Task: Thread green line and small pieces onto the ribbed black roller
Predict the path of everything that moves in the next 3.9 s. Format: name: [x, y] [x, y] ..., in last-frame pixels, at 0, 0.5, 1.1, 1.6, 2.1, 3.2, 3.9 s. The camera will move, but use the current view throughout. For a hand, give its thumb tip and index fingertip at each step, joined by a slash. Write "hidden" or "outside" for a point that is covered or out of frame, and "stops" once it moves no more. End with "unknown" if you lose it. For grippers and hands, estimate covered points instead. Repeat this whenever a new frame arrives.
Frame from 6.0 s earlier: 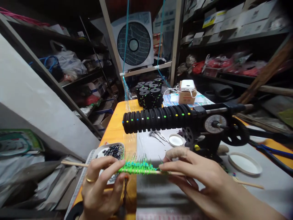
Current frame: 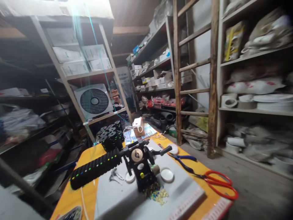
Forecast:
bunch of green line loops with beads: hidden hidden outside [65, 203] [73, 191] [74, 190] [59, 218]

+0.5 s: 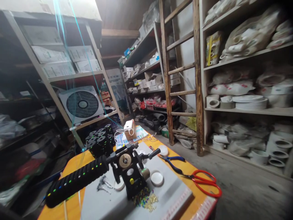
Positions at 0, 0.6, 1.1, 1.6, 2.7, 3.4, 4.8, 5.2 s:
bunch of green line loops with beads: hidden outside outside [51, 208] [52, 208] outside outside [65, 199]

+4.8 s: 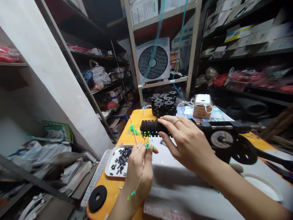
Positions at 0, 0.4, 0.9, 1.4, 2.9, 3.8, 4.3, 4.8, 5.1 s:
bunch of green line loops with beads: [147, 146] [151, 135] [147, 147] [131, 163] [141, 154] [153, 133] stops
single green line loop with teal bead: [133, 194] [138, 176] [136, 194] outside [135, 207] [142, 184] [147, 186] [153, 188] [172, 159]
left hand: [150, 146]/[159, 154] [154, 137]/[159, 151] [150, 148]/[155, 164] [136, 162]/[148, 158] [146, 154]/[155, 153] [164, 146]/[171, 163] unknown
right hand: [162, 132]/[159, 121] [162, 131]/[159, 120] [161, 131]/[159, 120] [161, 132]/[159, 120] [166, 132]/[159, 119] [175, 133]/[160, 121] [147, 210]/[141, 218] [158, 192]/[153, 198] [177, 161]/[176, 167]

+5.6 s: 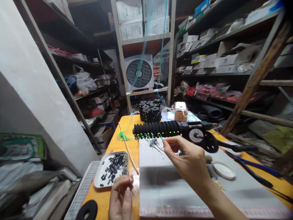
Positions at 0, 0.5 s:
left hand: [126, 184]/[128, 180] [123, 165]/[121, 157]
right hand: [164, 142]/[164, 146] [160, 137]/[159, 142]

